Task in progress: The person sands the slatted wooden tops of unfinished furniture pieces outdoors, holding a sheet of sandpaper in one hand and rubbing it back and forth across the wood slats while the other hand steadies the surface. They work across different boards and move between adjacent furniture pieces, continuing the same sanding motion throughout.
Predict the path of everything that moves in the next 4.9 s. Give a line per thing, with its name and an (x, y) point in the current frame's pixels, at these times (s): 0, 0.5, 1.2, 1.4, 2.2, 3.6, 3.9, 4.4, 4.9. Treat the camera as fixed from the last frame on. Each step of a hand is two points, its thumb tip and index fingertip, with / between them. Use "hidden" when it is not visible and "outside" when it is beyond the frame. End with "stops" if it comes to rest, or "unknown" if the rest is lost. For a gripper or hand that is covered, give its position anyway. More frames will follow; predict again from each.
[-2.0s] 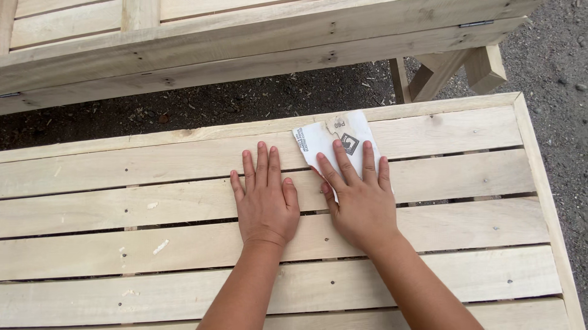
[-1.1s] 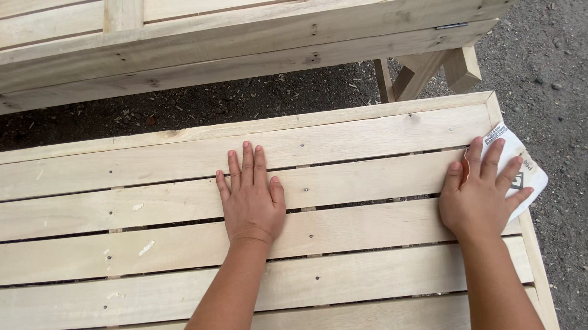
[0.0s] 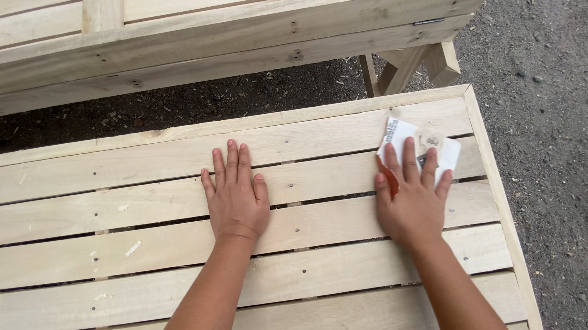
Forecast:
white-backed sandpaper sheet: (416, 160) (313, 184) (319, 173) (487, 157) (443, 192) (455, 163) (450, 161) (433, 158) (467, 153)
left hand: (257, 175)/(241, 145) (257, 177)/(241, 145) (252, 175)/(238, 144) (254, 171)/(237, 145) (271, 188)/(242, 163) (276, 184)/(244, 159) stops
right hand: (378, 175)/(389, 143) (284, 211)/(300, 172) (297, 201)/(301, 167) (445, 159)/(470, 136) (416, 211)/(431, 176) (448, 205)/(449, 176) (455, 198)/(442, 177) (457, 194)/(436, 172) (469, 191)/(451, 166)

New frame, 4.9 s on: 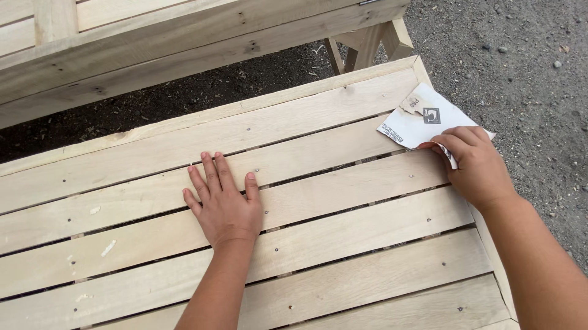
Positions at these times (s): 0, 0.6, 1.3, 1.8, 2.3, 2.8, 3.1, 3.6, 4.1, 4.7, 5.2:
white-backed sandpaper sheet: (434, 125) (407, 149) (449, 116) (396, 121) (328, 134) (305, 231) (457, 181) (354, 201) (320, 235) (327, 210) (315, 226)
left hand: (249, 176)/(215, 155) (248, 174)/(216, 153) (247, 178)/(220, 155) (245, 179)/(219, 156) (244, 180)/(220, 156) (244, 167)/(222, 145) (261, 212)/(237, 184) (267, 223)/(245, 196) (273, 223)/(249, 197) (270, 218)/(246, 191) (267, 216)/(243, 189)
right hand: (440, 162)/(420, 139) (359, 153)/(367, 121) (409, 117)/(429, 91) (359, 133)/(363, 104) (301, 153)/(299, 123) (275, 253)/(279, 214) (418, 183)/(434, 155) (319, 217)/(326, 184) (285, 254)/(288, 219) (298, 226)/(304, 191) (278, 244)/(291, 208)

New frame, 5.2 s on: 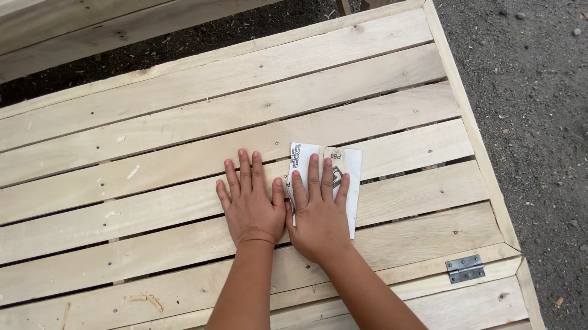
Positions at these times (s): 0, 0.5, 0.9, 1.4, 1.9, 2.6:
white-backed sandpaper sheet: (323, 190) (393, 164) (405, 130) (340, 150) (330, 175) (343, 173)
right hand: (287, 205)/(300, 172) (346, 167)/(370, 136) (355, 136)/(369, 103) (298, 168)/(303, 133) (288, 186)/(297, 151) (306, 184)/(318, 151)

